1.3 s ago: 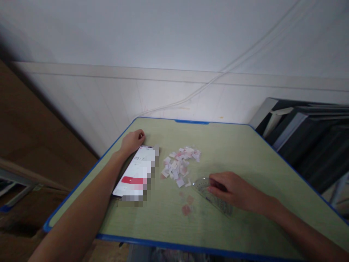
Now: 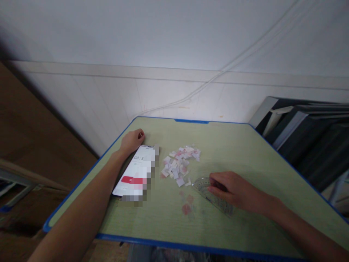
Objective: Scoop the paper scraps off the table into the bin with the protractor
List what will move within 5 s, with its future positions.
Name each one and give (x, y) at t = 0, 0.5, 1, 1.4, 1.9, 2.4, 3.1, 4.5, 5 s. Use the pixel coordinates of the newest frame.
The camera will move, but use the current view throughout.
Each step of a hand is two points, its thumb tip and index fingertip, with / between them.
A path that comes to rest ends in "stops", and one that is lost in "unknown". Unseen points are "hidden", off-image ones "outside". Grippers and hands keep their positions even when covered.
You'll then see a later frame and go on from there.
clear plastic protractor: (213, 193) (213, 195) (213, 196) (216, 189) (214, 189) (209, 193) (209, 197) (209, 194) (203, 177)
right hand: (208, 187)/(220, 194) (209, 190)/(218, 195) (208, 190)/(219, 195) (210, 181)/(221, 189) (209, 183)/(220, 190) (203, 188)/(215, 193) (201, 190)/(215, 196) (200, 186)/(214, 191) (205, 172)/(201, 172)

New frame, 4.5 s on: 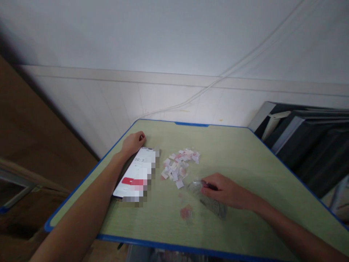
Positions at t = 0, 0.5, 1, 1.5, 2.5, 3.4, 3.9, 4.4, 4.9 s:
clear plastic protractor: (208, 196) (203, 180) (204, 178) (208, 177) (215, 174) (222, 175) (215, 182) (218, 191) (211, 182)
right hand: (199, 189)/(213, 194) (204, 175)/(200, 175) (201, 181)/(201, 175) (208, 178)/(206, 174) (214, 175)/(212, 172) (223, 176)/(217, 175) (217, 182)/(211, 181) (218, 190)/(212, 189) (212, 184)/(210, 183)

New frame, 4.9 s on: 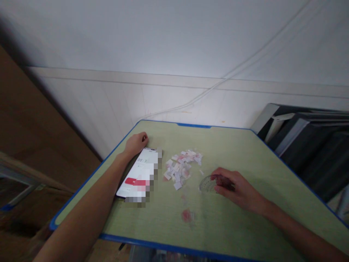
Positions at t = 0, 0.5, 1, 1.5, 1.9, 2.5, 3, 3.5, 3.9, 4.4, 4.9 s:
clear plastic protractor: (214, 184) (206, 171) (207, 182) (206, 186) (205, 180) (204, 185) (204, 188) (203, 192) (204, 191) stops
right hand: (215, 186)/(213, 184) (206, 175)/(205, 170) (206, 185)/(204, 181) (205, 189)/(204, 185) (205, 182)/(203, 178) (205, 188)/(200, 184) (206, 191)/(201, 187) (205, 193)/(198, 189) (207, 192)/(200, 188) stops

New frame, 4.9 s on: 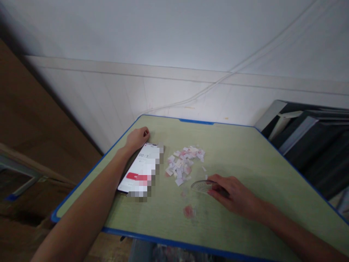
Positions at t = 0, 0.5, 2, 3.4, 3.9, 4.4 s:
clear plastic protractor: (207, 189) (207, 189) (203, 188) (206, 181) (214, 176) (215, 170)
right hand: (210, 189)/(203, 185) (209, 189)/(204, 186) (204, 189)/(203, 187) (205, 184)/(207, 183) (215, 179)/(218, 181) (217, 170)/(222, 175)

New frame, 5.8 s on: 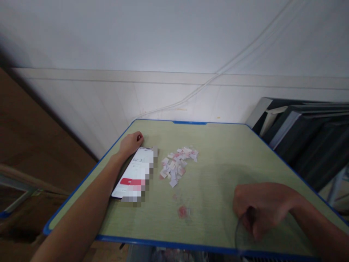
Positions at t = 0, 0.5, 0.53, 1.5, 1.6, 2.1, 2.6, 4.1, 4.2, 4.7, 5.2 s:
clear plastic protractor: (254, 237) (203, 172) (203, 174) (207, 159) (205, 160) (202, 168) (198, 180) (195, 190) (193, 191) (193, 179) (193, 186)
right hand: (251, 234)/(257, 240) (202, 179)/(209, 181) (202, 182)/(209, 184) (204, 160)/(209, 166) (203, 162)/(209, 167) (201, 170)/(209, 176) (197, 182)/(203, 188) (191, 192)/(197, 196) (190, 192)/(196, 195) (190, 180)/(193, 184) (190, 187)/(195, 192)

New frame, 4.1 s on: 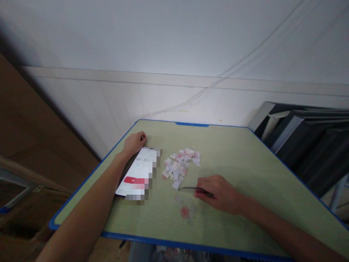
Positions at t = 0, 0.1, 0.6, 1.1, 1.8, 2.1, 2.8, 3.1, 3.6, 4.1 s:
clear plastic protractor: (196, 191) (195, 191) (195, 180) (195, 187) (199, 188) (197, 192) (198, 180) stops
right hand: (193, 193)/(199, 197) (192, 193)/(197, 196) (192, 181)/(195, 185) (192, 187)/(196, 192) (196, 188)/(199, 194) (197, 192)/(199, 195) (196, 180)/(198, 185) (199, 178)/(200, 183) (197, 181)/(200, 186) (198, 181)/(201, 186)

